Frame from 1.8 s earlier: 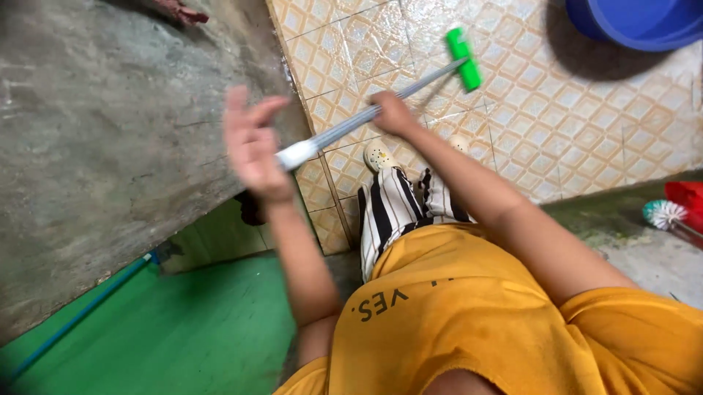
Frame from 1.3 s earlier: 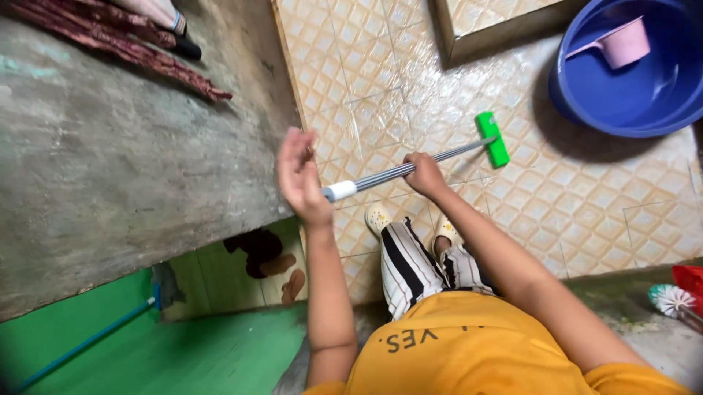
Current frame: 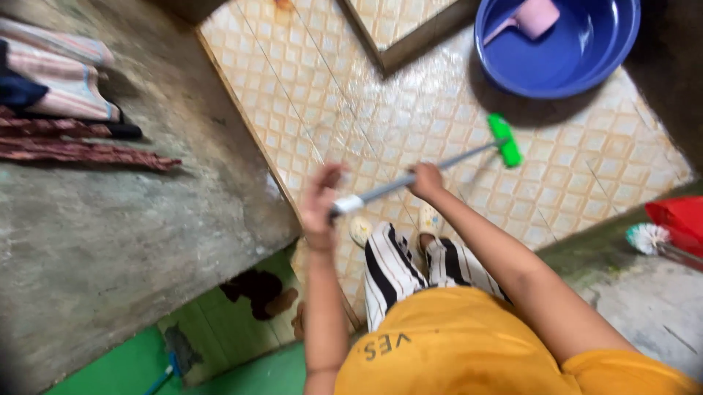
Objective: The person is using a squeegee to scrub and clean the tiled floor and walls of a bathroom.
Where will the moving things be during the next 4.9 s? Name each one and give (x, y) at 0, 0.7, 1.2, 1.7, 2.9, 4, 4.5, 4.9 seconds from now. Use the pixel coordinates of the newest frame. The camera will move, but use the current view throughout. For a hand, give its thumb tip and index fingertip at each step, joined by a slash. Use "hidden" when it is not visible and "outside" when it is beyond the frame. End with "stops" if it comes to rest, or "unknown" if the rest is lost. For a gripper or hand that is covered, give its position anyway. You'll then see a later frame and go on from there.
long-handled green squeegee brush: (400, 182) (414, 177) (291, 178) (217, 190) (205, 141) (198, 29) (182, 36) (201, 37)
left hand: (334, 188)/(332, 160) (361, 188)/(357, 165) (197, 187)/(197, 164) (87, 234)/(92, 201) (111, 167)/(123, 154) (140, 14)/(147, 1) outside (135, 14)/outside
right hand: (406, 184)/(405, 176) (426, 178)/(421, 157) (323, 178)/(315, 169) (261, 188)/(251, 182) (250, 144)/(242, 135) (241, 53)/(225, 58) (237, 79)/(240, 78) (246, 71)/(234, 68)

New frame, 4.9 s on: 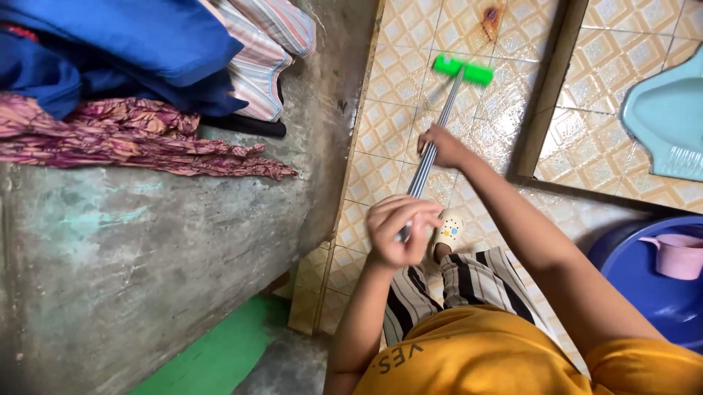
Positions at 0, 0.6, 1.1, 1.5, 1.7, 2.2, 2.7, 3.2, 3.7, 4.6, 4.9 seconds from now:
long-handled green squeegee brush: (427, 159) (445, 169) (451, 195) (459, 197) (467, 205) (484, 189) (494, 172) (507, 158) (512, 111) (462, 73) (443, 74)
left hand: (419, 217)/(439, 209) (450, 233)/(465, 223) (445, 260)/(477, 248) (454, 260)/(474, 248) (481, 292)/(499, 291) (504, 269)/(527, 263) (511, 253)/(528, 248) (542, 234)/(557, 227) (532, 173)/(545, 164) (469, 137)/(476, 139) (432, 126)/(440, 135)
right hand: (423, 156)/(416, 147) (428, 159)/(439, 148) (435, 175)/(446, 180) (439, 178)/(453, 178) (444, 185)/(461, 188) (459, 170)/(472, 176) (466, 160)/(479, 161) (479, 147)/(489, 151) (485, 114)/(497, 116) (446, 88)/(454, 88) (434, 92)/(440, 91)

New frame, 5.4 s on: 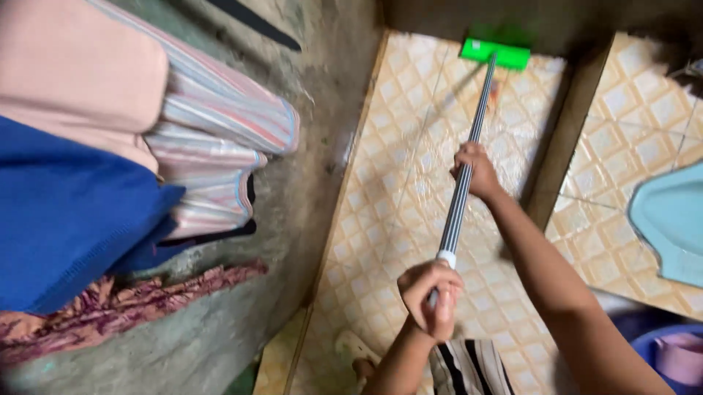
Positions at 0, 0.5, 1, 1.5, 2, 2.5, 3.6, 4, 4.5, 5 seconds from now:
long-handled green squeegee brush: (464, 180) (463, 170) (429, 263) outside outside outside outside outside outside outside
left hand: (439, 298)/(426, 315) (446, 275)/(462, 277) outside outside outside outside outside outside outside outside
right hand: (454, 161)/(451, 171) (446, 162)/(452, 159) (420, 226)/(425, 226) (352, 347)/(367, 348) (282, 365)/(295, 365) (326, 389)/(335, 379) outside outside outside outside

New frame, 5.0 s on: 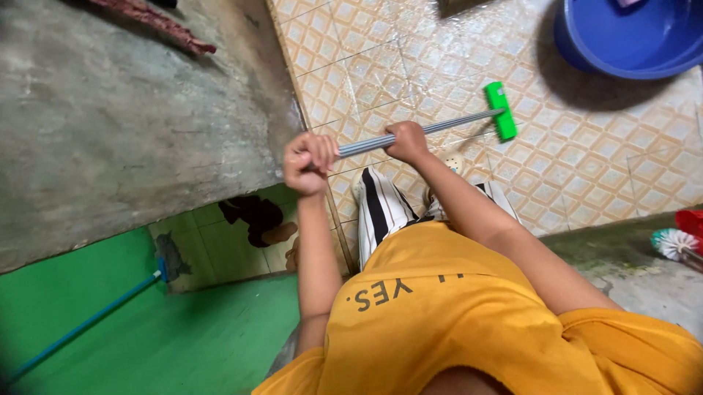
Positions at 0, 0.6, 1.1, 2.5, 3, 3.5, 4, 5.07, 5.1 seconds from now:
long-handled green squeegee brush: (379, 142) (290, 152) (257, 164) (376, 134) (369, 100) (506, 69) (537, 74) (597, 117) (599, 116)
left hand: (309, 158)/(316, 167) (176, 181)/(186, 185) (134, 197)/(139, 203) (288, 159)/(297, 162) (275, 104)/(282, 110) (443, 74)/(441, 85) (509, 58)/(492, 70) (593, 112)/(569, 118) (590, 110)/(571, 118)
right hand: (383, 141)/(391, 142) (315, 150)/(316, 146) (290, 167)/(287, 161) (392, 131)/(394, 131) (373, 123)/(371, 119) (478, 87)/(483, 90) (484, 99)/(488, 94) (549, 120)/(555, 129) (556, 118)/(560, 126)

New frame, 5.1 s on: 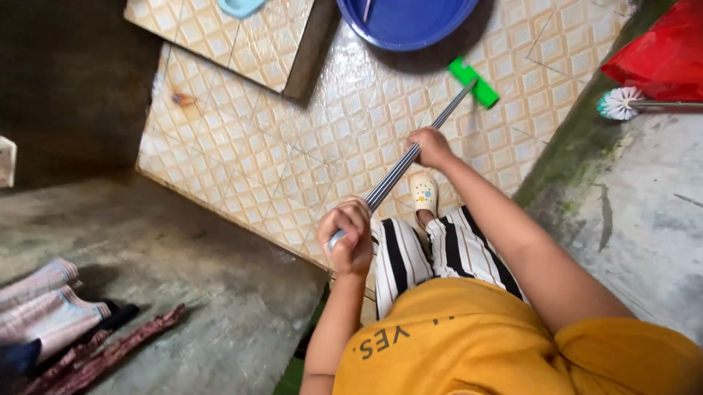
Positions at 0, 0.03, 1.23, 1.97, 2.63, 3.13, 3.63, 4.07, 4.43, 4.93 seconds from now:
long-handled green squeegee brush: (409, 158) (411, 151) (469, 139) (499, 131) (493, 105) (436, 165) (336, 156) (371, 160) (310, 161) (350, 159)
left hand: (357, 236)/(356, 239) (361, 226)/(361, 230) (437, 213)/(436, 224) (470, 182)/(466, 194) (440, 154)/(439, 160) (368, 194)/(367, 197) (222, 197)/(220, 197) (280, 184)/(281, 184) (192, 202)/(197, 201) (253, 182)/(253, 180)
right hand: (404, 149)/(413, 151) (409, 141)/(416, 143) (449, 138)/(462, 144) (474, 126)/(485, 133) (474, 105)/(484, 108) (435, 155)/(438, 160) (353, 153)/(353, 151) (385, 152)/(386, 152) (335, 160)/(334, 159) (366, 157)/(365, 161)

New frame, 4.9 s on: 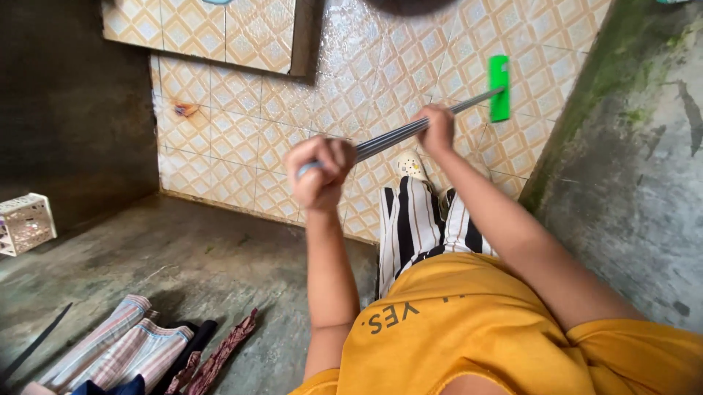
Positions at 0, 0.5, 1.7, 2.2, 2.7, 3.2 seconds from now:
long-handled green squeegee brush: (413, 128) (350, 164) (435, 196) (377, 178) (355, 163) (337, 146)
left hand: (335, 183)/(333, 181) (215, 247)/(223, 257) (345, 285)/(344, 281) (267, 248)/(269, 253) (223, 227)/(229, 239) (235, 267)/(237, 260)
right hand: (415, 122)/(416, 126) (356, 170)/(355, 161) (431, 191)/(431, 185) (385, 169)/(383, 169) (374, 166)/(372, 167) (356, 149)/(357, 147)

